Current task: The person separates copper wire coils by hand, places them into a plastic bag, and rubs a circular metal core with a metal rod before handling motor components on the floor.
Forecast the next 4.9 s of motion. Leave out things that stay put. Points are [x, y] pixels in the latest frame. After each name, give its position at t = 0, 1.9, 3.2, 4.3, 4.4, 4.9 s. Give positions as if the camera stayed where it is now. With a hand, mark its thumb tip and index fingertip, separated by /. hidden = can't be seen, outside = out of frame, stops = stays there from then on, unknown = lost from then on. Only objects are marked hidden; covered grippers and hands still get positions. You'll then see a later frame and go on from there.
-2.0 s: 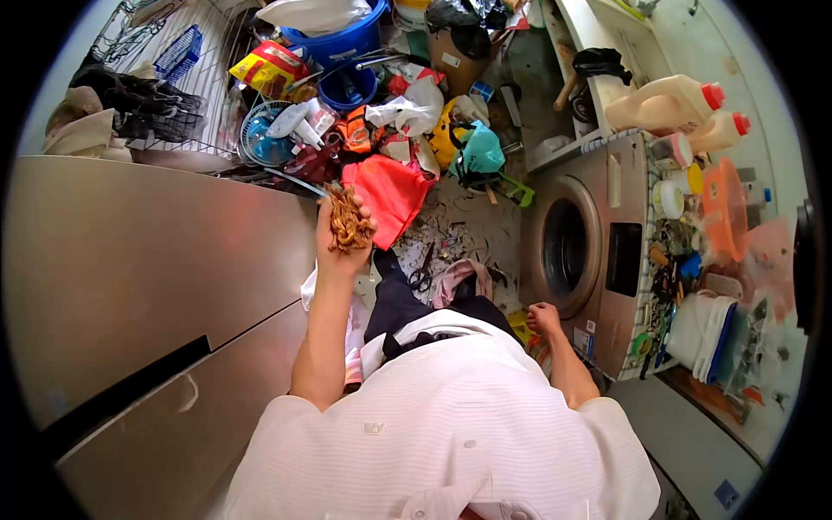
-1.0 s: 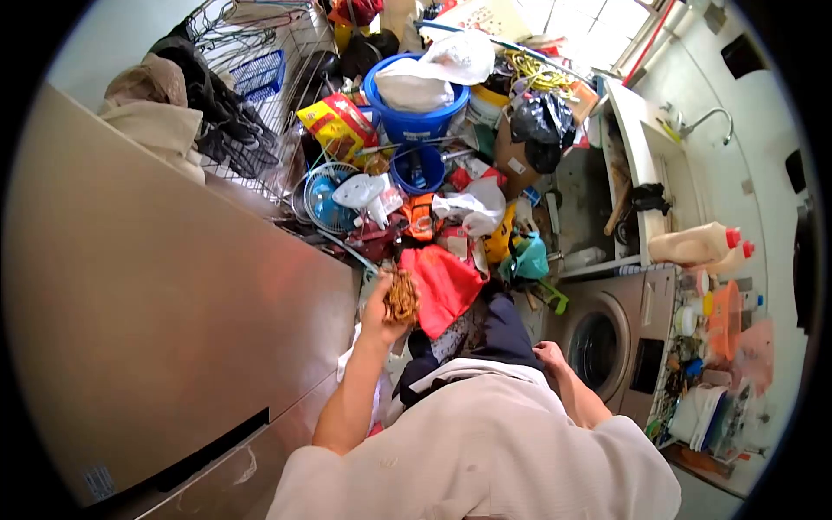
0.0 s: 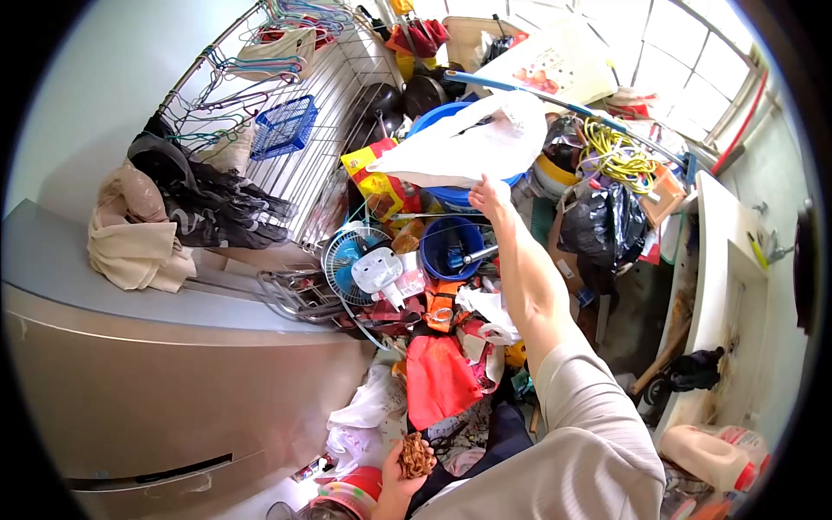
bundle of copper wire coils: [415, 456] [492, 142] hidden hidden hidden hidden
large white plastic bag: [465, 146] [466, 176] [475, 152] stops
left hand: [396, 442]/[417, 436] [442, 440]/[440, 448] [292, 415]/[293, 412] [294, 429]/[293, 430] stops
right hand: [484, 169]/[475, 181] [512, 210]/[513, 213] outside outside outside outside

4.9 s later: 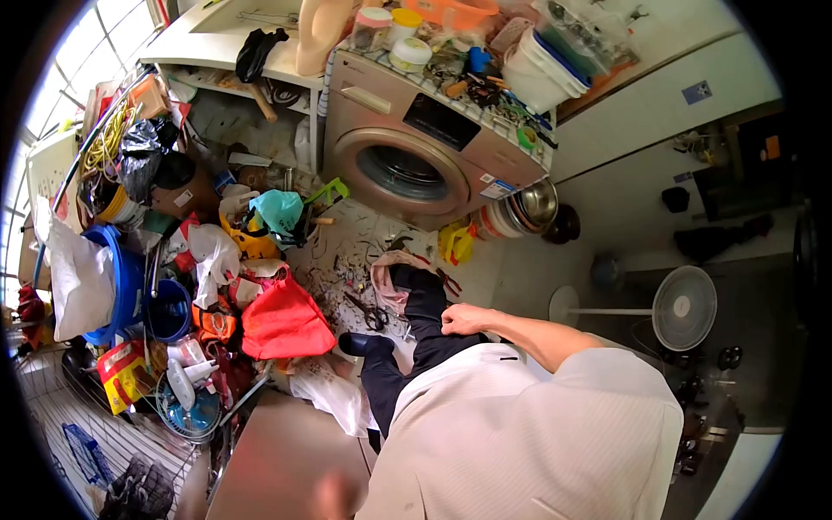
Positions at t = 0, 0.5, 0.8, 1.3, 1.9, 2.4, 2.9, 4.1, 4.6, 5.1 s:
left hand: [334, 473]/[336, 473] [342, 449]/[343, 449] [369, 414]/[367, 416] [426, 346]/[425, 342] [421, 378]/[424, 381] [441, 356]/[435, 352] [479, 325]/[475, 326] [434, 279]/[432, 283] [447, 339]/[444, 343] [455, 317]/[455, 319]
right hand: [444, 332]/[447, 329] [462, 304]/[467, 301] [476, 282]/[479, 280] [490, 262]/[488, 251] [511, 307]/[506, 309] [497, 277]/[495, 275] [500, 271]/[498, 275] [493, 269]/[492, 275] [494, 280]/[496, 285] [432, 264]/[435, 266]

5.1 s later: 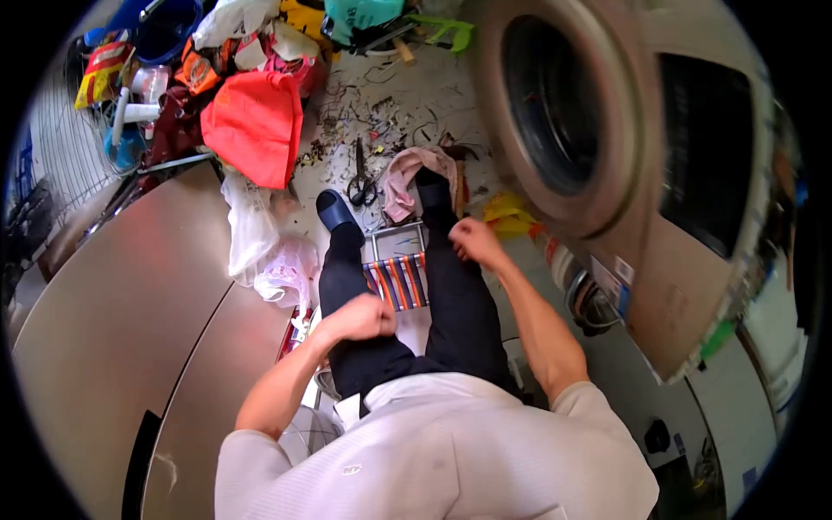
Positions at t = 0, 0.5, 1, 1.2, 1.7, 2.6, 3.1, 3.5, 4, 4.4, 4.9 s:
pink towel: [411, 174] [411, 174] [404, 167] [390, 200] [459, 160] [438, 212] [439, 218] [424, 247] [450, 234] [474, 224] [482, 239]
left hand: [390, 328]/[389, 327] [333, 146]/[333, 143] [334, 134]/[331, 130] [342, 154]/[339, 146] [322, 157]/[320, 148] [367, 181]/[360, 159] [413, 180]/[417, 166] [380, 249]/[384, 244] [433, 246]/[433, 223] [432, 240]/[432, 241] [455, 241]/[464, 239]
right hand: [451, 232]/[451, 237] [427, 167]/[438, 153] [434, 157]/[438, 149] [443, 173]/[443, 165] [474, 169]/[476, 163] [453, 191]/[452, 180] [451, 229]/[452, 213] [471, 279]/[468, 274] [465, 249]/[482, 228] [500, 253]/[494, 238] [513, 252]/[509, 239]

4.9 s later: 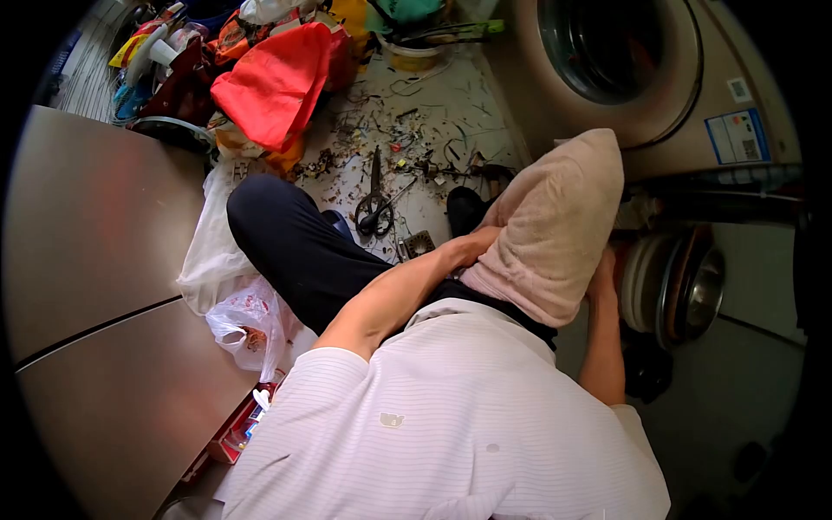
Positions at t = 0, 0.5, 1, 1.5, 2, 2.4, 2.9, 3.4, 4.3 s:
pink towel: [553, 227] [551, 225] [511, 202] [499, 197] [533, 208] [535, 213] [498, 201] stops
left hand: [517, 234]/[524, 240] [527, 210]/[533, 214] [512, 162]/[517, 167] [471, 153]/[471, 148] [495, 173]/[504, 182] [491, 202]/[490, 210] [308, 90]/[312, 87] [305, 70]/[302, 68] [296, 86]/[291, 78]
right hand: [600, 229]/[585, 226] [566, 221]/[555, 220] [552, 179]/[551, 179] [537, 186]/[539, 185] [538, 205]/[538, 201] [537, 230]/[536, 229] [610, 147]/[610, 141] [396, 162]/[402, 158] [380, 201]/[390, 197]

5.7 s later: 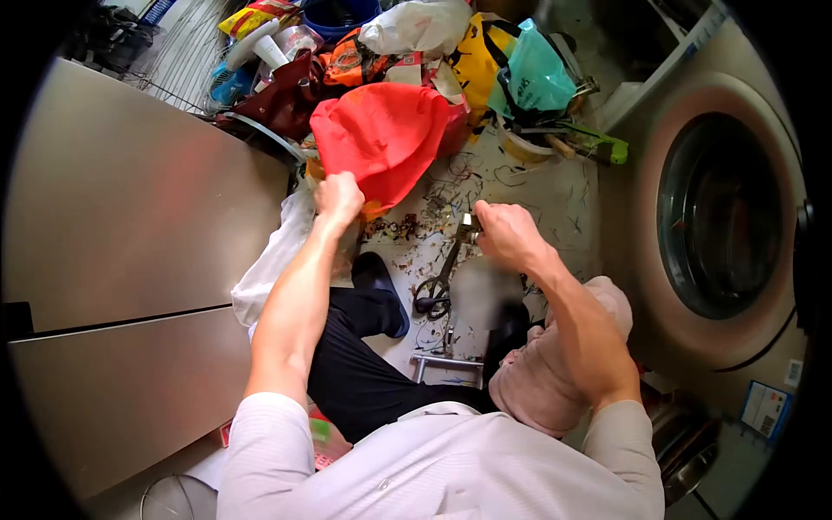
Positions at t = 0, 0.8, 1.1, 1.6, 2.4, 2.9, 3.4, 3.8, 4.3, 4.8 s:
red fabric bag: [380, 140] [363, 104] [360, 108] [341, 104] [330, 122] [334, 116] [328, 133] [310, 145] [375, 201] [375, 201]
square metal motor core: [469, 229] [452, 229] [435, 219] [384, 144] [396, 146] [398, 137] hidden hidden hidden hidden
left hand: [349, 185]/[349, 186] [286, 127]/[287, 139] [290, 131]/[289, 144] [274, 134]/[274, 146] [279, 147]/[284, 135] [281, 96]/[289, 117] [296, 98]/[299, 114] [264, 101]/[276, 101] [277, 108]/[277, 98] [309, 117]/[312, 107]
right hand: [485, 233]/[485, 223] [471, 227]/[469, 219] [453, 216]/[447, 208] [402, 139]/[397, 135] [415, 141]/[401, 131] [416, 134]/[414, 121] [336, 108]/[338, 117] [395, 127]/[393, 129] [465, 317]/[467, 313] [465, 313]/[465, 310]

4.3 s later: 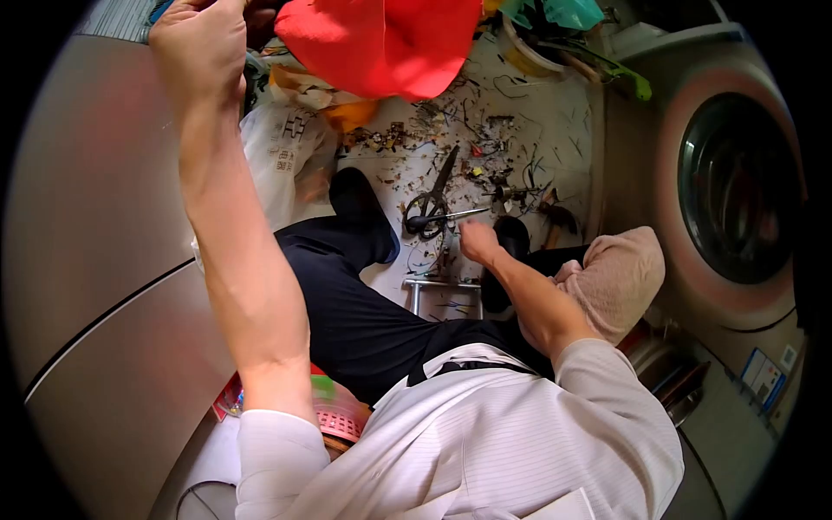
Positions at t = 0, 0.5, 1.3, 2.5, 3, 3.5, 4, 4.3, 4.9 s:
black scissors: [432, 201] [432, 201] [432, 201] [465, 264] [454, 272] stops
black-handled screwdriver: [439, 218] [434, 219] [435, 271] [427, 266] stops
left hand: outside outside [410, 4]/[406, 2] [453, 37]/[446, 28] [422, 53]/[416, 45] [427, 64]/[420, 57] [441, 63]/[432, 61] [445, 78]/[431, 65] [424, 89]/[416, 82]
right hand: [465, 238]/[465, 233] [461, 232]/[460, 229] [457, 251]/[459, 251] [462, 250]/[478, 243] [456, 239]/[458, 238] [438, 208]/[446, 201] [454, 199]/[451, 204] [460, 193]/[459, 197] [452, 245]/[466, 244]

